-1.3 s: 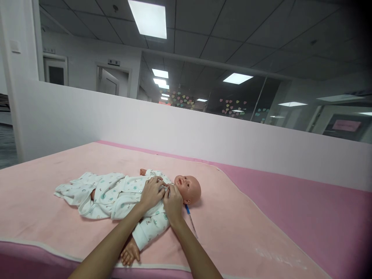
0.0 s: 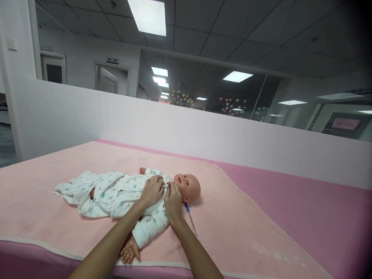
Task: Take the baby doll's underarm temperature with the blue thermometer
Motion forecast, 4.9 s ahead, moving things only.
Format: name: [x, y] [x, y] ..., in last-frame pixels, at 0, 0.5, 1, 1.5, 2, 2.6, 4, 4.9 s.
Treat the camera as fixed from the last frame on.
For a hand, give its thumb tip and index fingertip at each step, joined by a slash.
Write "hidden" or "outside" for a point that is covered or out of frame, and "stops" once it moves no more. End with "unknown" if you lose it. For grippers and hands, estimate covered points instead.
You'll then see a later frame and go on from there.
left hand: [163, 186]/[165, 186] [163, 186]/[165, 186] [162, 186]/[165, 187] [163, 186]/[167, 182] [165, 190]/[168, 187] [150, 189]/[154, 186] [150, 189]/[153, 188] [150, 189]/[153, 190]
right hand: [170, 187]/[165, 184] [170, 187]/[166, 182] [170, 187]/[166, 183] [171, 187]/[166, 184] [171, 188]/[167, 184] [161, 188]/[156, 185] [162, 186]/[159, 188] [162, 186]/[158, 188]

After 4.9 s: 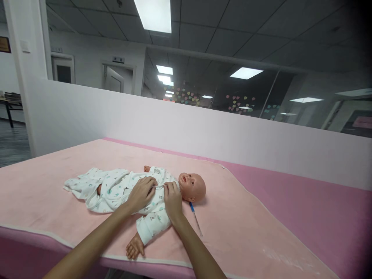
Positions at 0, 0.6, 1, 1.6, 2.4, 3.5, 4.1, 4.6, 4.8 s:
left hand: [155, 187]/[158, 188] [157, 186]/[160, 186] [150, 193]/[151, 184] [138, 191]/[146, 186] [139, 187]/[144, 188] [139, 187]/[145, 184] [140, 185]/[145, 186] stops
right hand: [167, 185]/[163, 187] [166, 185]/[163, 186] [165, 187]/[160, 184] [149, 187]/[150, 188] stops

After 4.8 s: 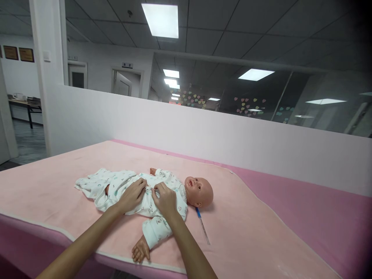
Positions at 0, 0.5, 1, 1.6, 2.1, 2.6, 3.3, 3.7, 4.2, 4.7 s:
blue-tipped thermometer: [202, 226] [202, 226] [202, 226] [202, 226] [202, 226] [205, 181] [207, 198] [214, 229] [211, 229] [208, 229]
left hand: [145, 188]/[149, 190] [142, 191]/[144, 192] [143, 191]/[146, 192] [147, 191]/[151, 191] [138, 182]/[138, 184] [158, 180]/[161, 181] [157, 185]/[161, 186] [177, 183]/[179, 182] [176, 189]/[177, 191] [171, 189]/[174, 193]
right hand: [155, 189]/[155, 191] [153, 189]/[154, 191] [155, 188]/[155, 190] [157, 187]/[155, 188] [207, 224]/[208, 225] [213, 189]/[207, 194] [212, 198]/[206, 201] [222, 232]/[219, 229] [191, 200]/[187, 200] [176, 185]/[171, 189]

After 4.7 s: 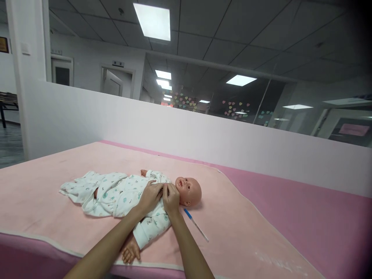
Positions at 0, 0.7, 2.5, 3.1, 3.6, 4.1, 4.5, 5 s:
left hand: [161, 189]/[164, 193] [162, 190]/[167, 185] [160, 190]/[162, 190] [163, 191]/[166, 188] [163, 191]/[166, 189] [152, 186]/[155, 186] [151, 190]/[153, 190] [151, 186]/[153, 188]
right hand: [166, 186]/[162, 190] [169, 192]/[164, 183] [167, 194]/[160, 187] [170, 191]/[163, 188] [171, 187]/[166, 182] [158, 191]/[158, 188] [159, 188]/[158, 190] [156, 189]/[156, 191]

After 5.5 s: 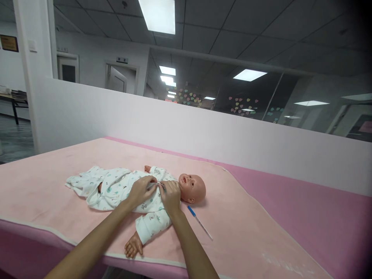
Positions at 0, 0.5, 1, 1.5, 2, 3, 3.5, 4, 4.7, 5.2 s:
left hand: [156, 184]/[157, 184] [155, 182]/[154, 183] [142, 184]/[144, 187] [142, 187]/[143, 188] [142, 186]/[145, 184] [140, 184]/[141, 185] [154, 162]/[156, 160] [170, 187]/[170, 185] [160, 170]/[162, 172] [161, 171]/[160, 175]
right hand: [160, 184]/[160, 186] [161, 184]/[160, 185] [164, 182]/[162, 184] [164, 182]/[162, 184] [164, 182]/[162, 184] [164, 183]/[163, 185] [196, 195]/[192, 196] [213, 232]/[210, 236] [172, 181]/[168, 183] [168, 178]/[165, 179]

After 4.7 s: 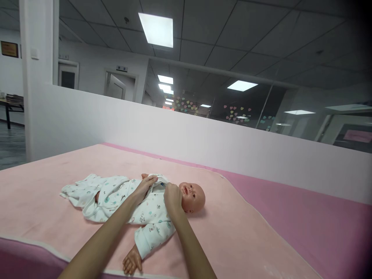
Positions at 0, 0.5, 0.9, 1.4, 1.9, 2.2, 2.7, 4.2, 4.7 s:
left hand: [159, 177]/[160, 180] [159, 179]/[159, 183] [159, 175]/[160, 173] [159, 183]/[160, 180] [160, 188]/[157, 180] [161, 191]/[158, 179] [160, 195]/[158, 179] [159, 200]/[161, 186] [159, 200]/[161, 187]
right hand: [170, 189]/[166, 191] [167, 186]/[164, 187] [167, 189]/[163, 191] [166, 190]/[162, 193] [170, 190]/[166, 191] [195, 183]/[192, 181] [199, 187]/[198, 180] [198, 190]/[192, 189] [198, 190]/[190, 188]

